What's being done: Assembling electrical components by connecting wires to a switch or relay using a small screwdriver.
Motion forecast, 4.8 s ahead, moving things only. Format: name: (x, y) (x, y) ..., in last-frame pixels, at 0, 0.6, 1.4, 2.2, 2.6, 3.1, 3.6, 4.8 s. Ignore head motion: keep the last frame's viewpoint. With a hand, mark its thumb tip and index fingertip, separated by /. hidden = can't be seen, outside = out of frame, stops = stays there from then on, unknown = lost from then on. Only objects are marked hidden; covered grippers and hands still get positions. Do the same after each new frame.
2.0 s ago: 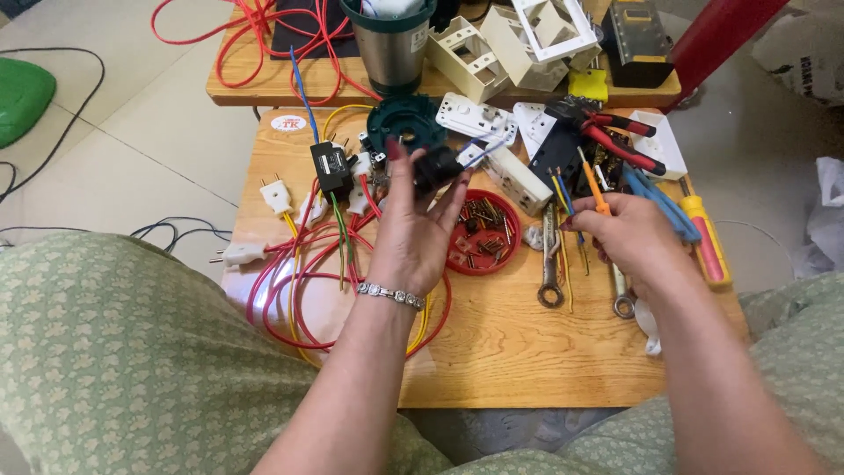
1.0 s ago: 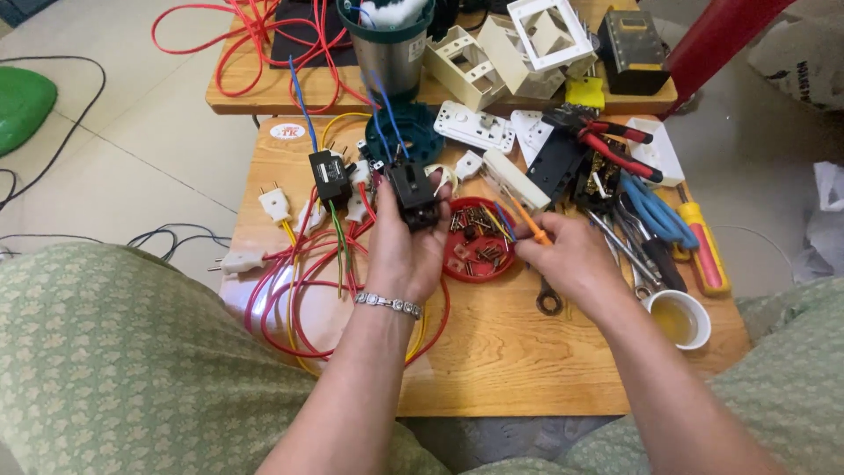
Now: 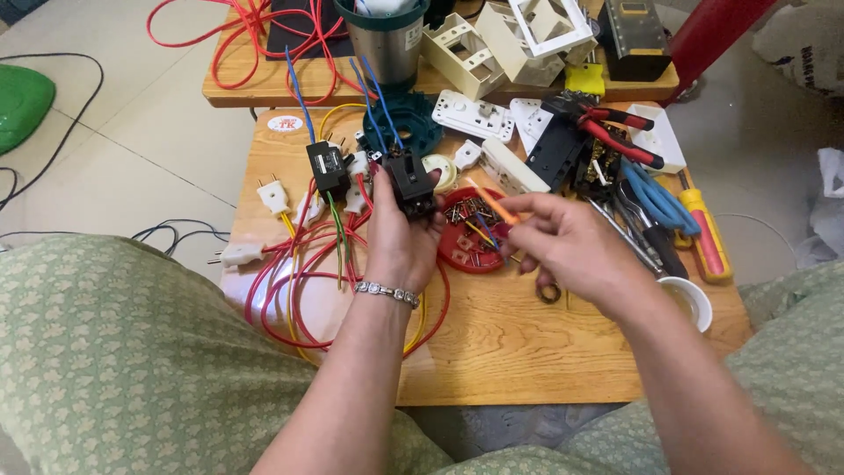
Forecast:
black switch with two blue leads: (410, 182) (432, 186) (455, 191) (454, 188) (453, 189) (450, 187) (450, 190) (399, 173)
small orange screwdriver: (496, 207) (461, 233) (468, 242) (467, 239) (469, 237) (469, 237) (469, 236) (509, 224)
left hand: (374, 167)/(410, 167) (407, 162)/(425, 171) (445, 176)/(451, 157) (443, 173)/(446, 156) (440, 171)/(444, 154) (437, 170)/(440, 154) (436, 172)/(441, 156) (426, 162)/(393, 159)
right hand: (516, 237)/(501, 211) (488, 248)/(469, 238) (491, 256)/(475, 241) (494, 245)/(474, 238) (501, 248)/(481, 258) (501, 247)/(488, 274) (499, 253)/(479, 255) (504, 252)/(499, 239)

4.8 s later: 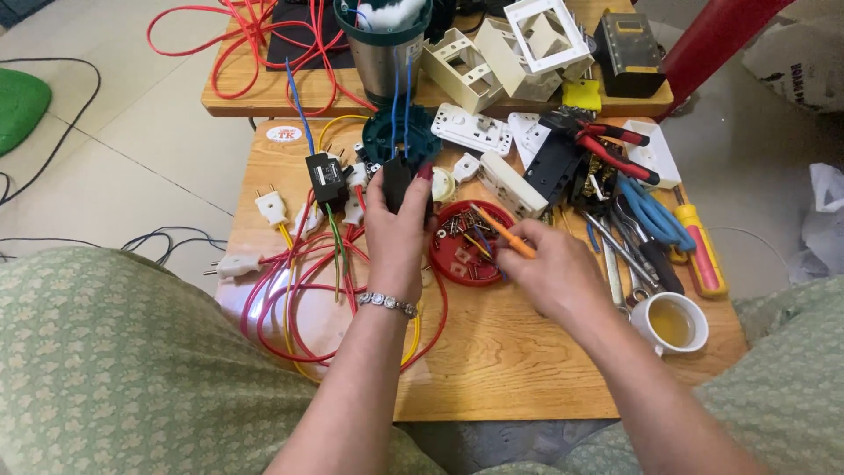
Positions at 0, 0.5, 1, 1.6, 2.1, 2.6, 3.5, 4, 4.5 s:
black switch with two blue leads: (400, 185) (438, 206) (451, 222) (465, 243) stops
small orange screwdriver: (508, 236) (515, 236) (540, 205) (531, 202) (527, 211) (515, 217) (501, 216) (525, 194) (515, 216)
short blue wire: (479, 247) (495, 236) (499, 207) (486, 198) (479, 209) (477, 213) (472, 220) (492, 203) (475, 216)
left hand: (426, 174)/(392, 170) (446, 182)/(423, 192) (469, 218)/(437, 203) (446, 180)/(450, 177) (450, 181)/(450, 183) (444, 181)/(447, 182) (454, 177)/(457, 178) (456, 174)/(462, 171) (453, 180)/(455, 181)
right hand: (503, 263)/(498, 250) (501, 265)/(507, 263) (522, 230)/(524, 228) (505, 230)/(508, 219) (500, 236)/(503, 225) (501, 241)/(501, 238) (493, 239)/(486, 249) (526, 219)/(522, 227) (501, 240)/(498, 248)

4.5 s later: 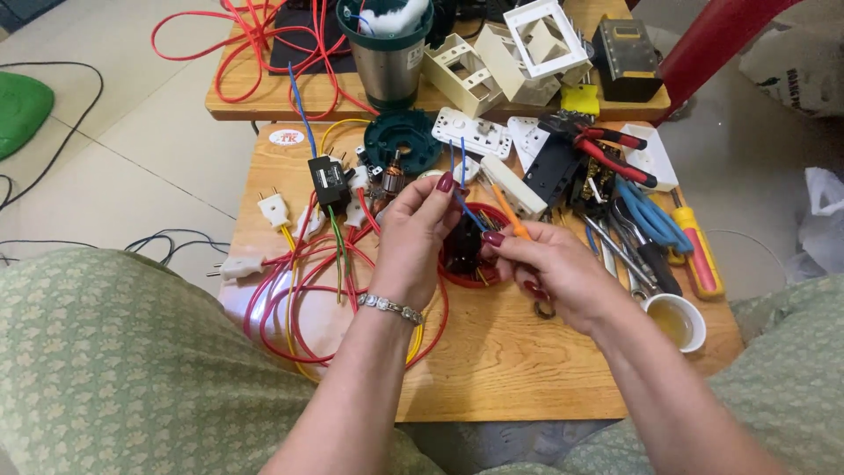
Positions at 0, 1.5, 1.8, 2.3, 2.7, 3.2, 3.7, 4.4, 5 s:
black switch with two blue leads: (463, 244) (463, 230) (460, 237) (460, 237) (460, 238) (465, 235) (477, 212) (446, 193) (413, 188)
small orange screwdriver: (512, 216) (534, 206) (538, 203) (503, 225) (491, 226) (487, 229) (512, 218) (503, 209) (484, 228)
short blue wire: (472, 216) (502, 206) (514, 203) (512, 207) (510, 211) (517, 207) (523, 202) (522, 178) (456, 223)
left hand: (450, 182)/(452, 183) (485, 234)/(443, 206) (454, 197)/(445, 199) (415, 178)/(431, 178) (426, 181)/(435, 181) (422, 182)/(427, 182) (430, 191)/(433, 196) (427, 179)/(451, 189) (386, 186)/(419, 185)
right hand: (497, 240)/(494, 248) (518, 234)/(515, 227) (525, 229)/(519, 214) (495, 248)/(482, 234) (461, 250)/(485, 240) (453, 260)/(492, 248) (480, 234)/(502, 233) (481, 223)/(489, 201) (471, 252)/(471, 251)

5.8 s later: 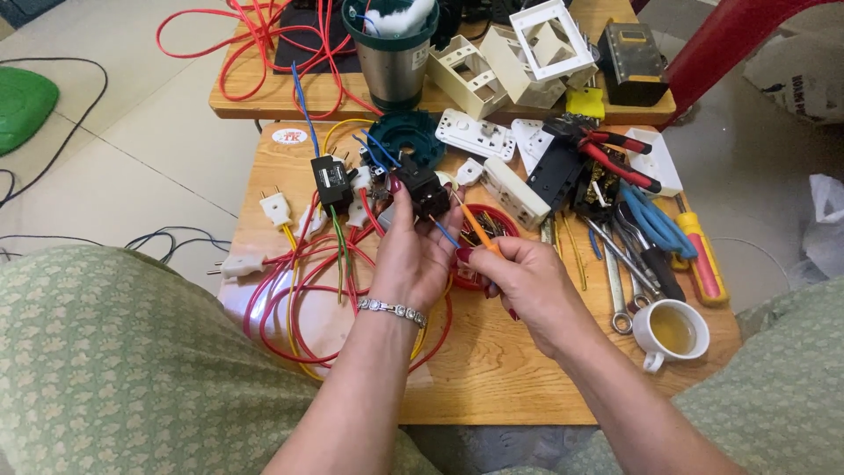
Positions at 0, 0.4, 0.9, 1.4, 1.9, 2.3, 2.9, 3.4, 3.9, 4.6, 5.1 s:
black switch with two blue leads: (423, 189) (427, 185) (431, 184) (431, 182) (402, 193) (398, 196) (395, 196) (397, 196) (400, 193) (402, 193) (412, 192)
small orange screwdriver: (477, 228) (479, 225) (486, 224) (480, 223) (462, 241) (461, 247) (462, 250) (465, 261) (467, 256) (468, 250) (473, 249)
short blue wire: (448, 236) (452, 237) (455, 234) (451, 233) (432, 248) (431, 255) (431, 257) (435, 264) (437, 262) (438, 262) hidden
left hand: (396, 185)/(425, 192) (403, 179)/(428, 188) (407, 179)/(437, 185) (412, 176)/(439, 187) (358, 183)/(420, 196) (351, 179)/(421, 200) (347, 182)/(427, 197) (349, 175)/(430, 197) (352, 175)/(434, 195) (350, 175)/(435, 196) (369, 184)/(427, 194)
right hand: (473, 262)/(474, 272) (472, 257)/(478, 274) (472, 253)/(472, 259) (469, 253)/(467, 258) (453, 267)/(453, 273) (445, 273)/(446, 277) (439, 263)/(438, 272) (446, 268)/(448, 276) (444, 261)/(448, 274) stops

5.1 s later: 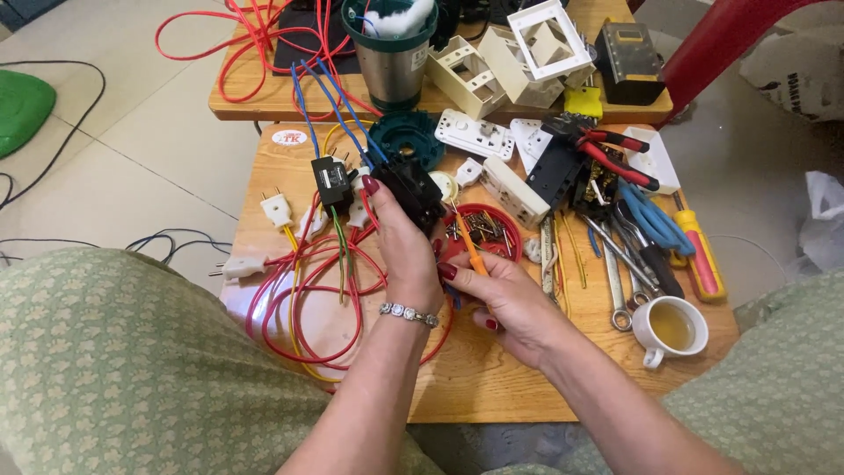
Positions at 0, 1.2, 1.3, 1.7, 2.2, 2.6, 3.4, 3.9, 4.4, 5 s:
black switch with two blue leads: (411, 194) (433, 210) (433, 211) (438, 213) (442, 213) (440, 211) (440, 212) (445, 213) (450, 216) (451, 221)
small orange screwdriver: (472, 251) (491, 241) (493, 239) (494, 236) (484, 246) (483, 244) (489, 246) (488, 246) (500, 253) (489, 257)
left hand: (369, 186)/(427, 196) (411, 190)/(429, 206) (411, 193)/(429, 204) (415, 190)/(434, 196) (418, 191)/(434, 193) (417, 190)/(435, 194) (415, 190)/(431, 191) (421, 193)/(438, 199) (427, 189)/(441, 220) (434, 194)/(446, 220)
right hand: (440, 267)/(446, 269) (532, 256)/(520, 250) (531, 251)/(519, 246) (526, 245)/(518, 235) (519, 255)/(509, 246) (513, 255)/(504, 244) (511, 260)/(502, 245) (511, 256)/(501, 245) (515, 269)/(510, 251) (520, 261)/(514, 266)

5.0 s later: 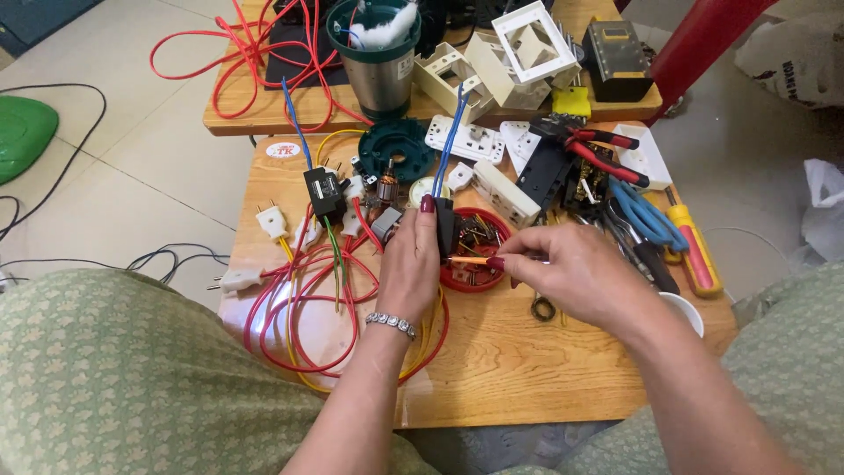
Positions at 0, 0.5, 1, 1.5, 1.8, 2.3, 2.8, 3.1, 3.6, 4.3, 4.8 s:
small orange screwdriver: (481, 261) (475, 264) (484, 270) (479, 267) (482, 271) (475, 273) (473, 276) (478, 277) (473, 274) (482, 279) (482, 274)
left hand: (424, 201)/(439, 226) (423, 201)/(435, 235) (431, 202)/(445, 229) (425, 206)/(438, 229) (428, 203)/(441, 234) (429, 208)/(436, 237) (428, 202)/(435, 234) (437, 210)/(440, 244) (419, 212)/(428, 242) (431, 216)/(434, 243) (431, 215)/(436, 242)
right hand: (511, 265)/(507, 270) (501, 268)/(495, 274) (513, 272)/(500, 281) (503, 271)/(486, 267) (507, 268)/(487, 271) (496, 278)/(477, 273) (488, 288)/(468, 274) (499, 275)/(477, 277) (496, 284)/(476, 273) (500, 274)/(486, 282) (504, 283)/(483, 273)

